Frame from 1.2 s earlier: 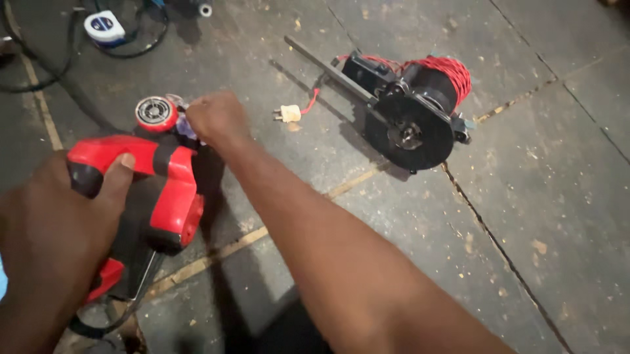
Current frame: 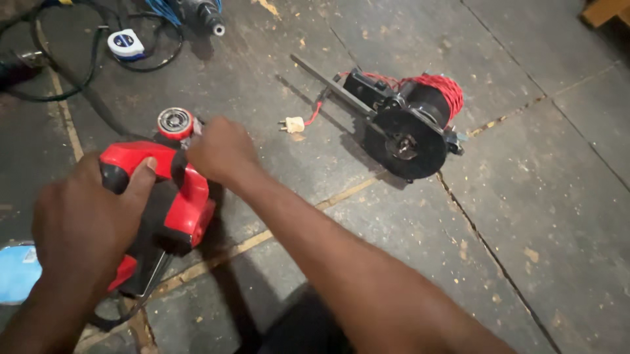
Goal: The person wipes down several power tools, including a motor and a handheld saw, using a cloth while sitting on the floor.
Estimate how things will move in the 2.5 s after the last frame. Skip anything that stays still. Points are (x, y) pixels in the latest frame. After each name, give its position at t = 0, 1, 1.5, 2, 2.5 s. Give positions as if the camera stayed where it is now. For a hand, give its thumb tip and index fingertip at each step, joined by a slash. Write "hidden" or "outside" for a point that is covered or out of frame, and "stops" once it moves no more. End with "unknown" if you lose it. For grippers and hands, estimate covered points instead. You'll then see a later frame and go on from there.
red and black electric planer: (162, 202) (168, 193) (185, 180) (182, 197) (181, 198)
small purple-white cloth: (193, 138) (197, 142) (183, 237) (202, 134) (192, 122)
left hand: (154, 170)/(110, 175) (168, 155)/(124, 162) (179, 147)/(138, 162) (177, 149)/(139, 166) (177, 151)/(145, 162)
right hand: (199, 142)/(210, 141) (205, 147)/(223, 150) (192, 254)/(208, 252) (206, 170)/(205, 151) (191, 145)/(191, 132)

